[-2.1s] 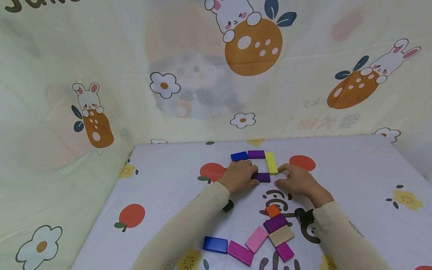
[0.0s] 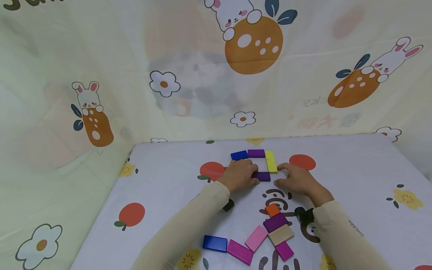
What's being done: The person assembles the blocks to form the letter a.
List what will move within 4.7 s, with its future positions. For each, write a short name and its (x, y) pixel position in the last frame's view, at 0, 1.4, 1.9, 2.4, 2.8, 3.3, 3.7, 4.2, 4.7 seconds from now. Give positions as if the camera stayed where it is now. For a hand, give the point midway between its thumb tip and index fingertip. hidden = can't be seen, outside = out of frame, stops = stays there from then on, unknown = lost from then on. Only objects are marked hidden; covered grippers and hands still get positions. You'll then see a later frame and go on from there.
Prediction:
green block: hidden (236, 177) (239, 177) (242, 176) (243, 176) (244, 177) (244, 176) (251, 175) (251, 174)
left hand: (263, 176) (242, 178) (246, 178) (248, 177) (249, 177) (249, 178) (251, 178) (259, 177) (259, 176)
right hand: (281, 175) (284, 178) (278, 178) (276, 179) stops

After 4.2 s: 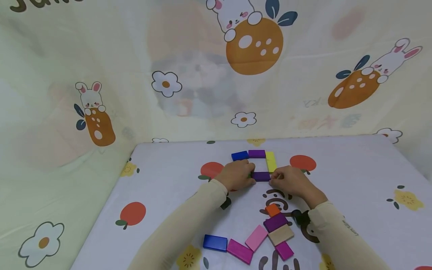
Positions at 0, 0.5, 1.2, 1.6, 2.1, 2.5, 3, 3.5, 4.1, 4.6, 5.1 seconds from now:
green block: (252, 175) (252, 175) hidden hidden hidden hidden (251, 174) (243, 176) stops
small orange block: (272, 210) (272, 210) (272, 210) (272, 210) (272, 210) (272, 209) (272, 207) (276, 197) (279, 188) (277, 181) (275, 178)
left hand: (259, 177) (259, 176) (259, 176) (259, 176) (259, 176) (259, 176) (259, 176) (250, 175) (242, 178) stops
right hand: (276, 181) (276, 182) (275, 182) (275, 182) (277, 183) (274, 198) (272, 207) (277, 196) (281, 189) (282, 180) (281, 178)

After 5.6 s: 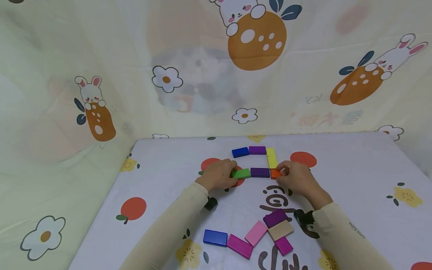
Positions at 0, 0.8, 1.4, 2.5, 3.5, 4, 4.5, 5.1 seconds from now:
left hand: (243, 175) (243, 175) (256, 171) (259, 173) stops

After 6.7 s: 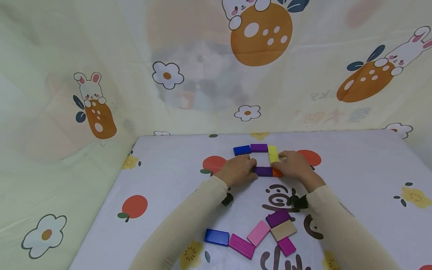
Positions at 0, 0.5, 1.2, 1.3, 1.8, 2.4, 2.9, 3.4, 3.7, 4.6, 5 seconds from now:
left hand: (262, 170) (249, 150) (252, 149) (255, 148) (258, 149) (255, 150) (256, 149) (253, 171) (252, 172) (258, 172) (260, 172)

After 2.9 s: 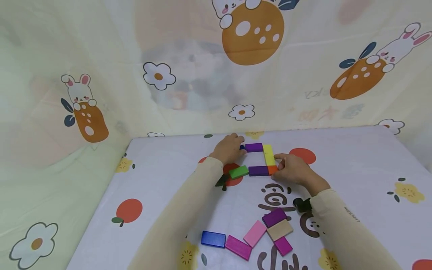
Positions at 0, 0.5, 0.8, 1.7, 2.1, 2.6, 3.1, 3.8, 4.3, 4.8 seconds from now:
left hand: (251, 148) (249, 171) (248, 172) (254, 171) stops

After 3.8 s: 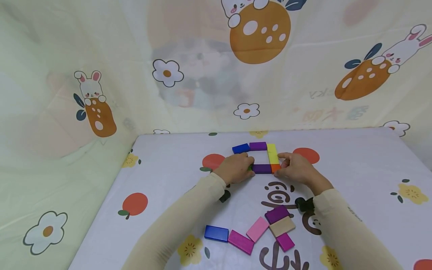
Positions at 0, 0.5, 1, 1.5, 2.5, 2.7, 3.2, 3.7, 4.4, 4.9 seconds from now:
green block: (250, 167) (251, 167) (251, 167) (251, 168) (250, 166) (249, 166) (241, 171) stops
blue block: (217, 233) (217, 233) (217, 233) (217, 233) (217, 233) (217, 233) (217, 233) (217, 228) (229, 194) (231, 191)
right hand: (281, 163) (281, 163) (281, 163) (281, 163) (281, 163) (280, 162) (279, 178) (261, 221) (247, 234) (248, 242)

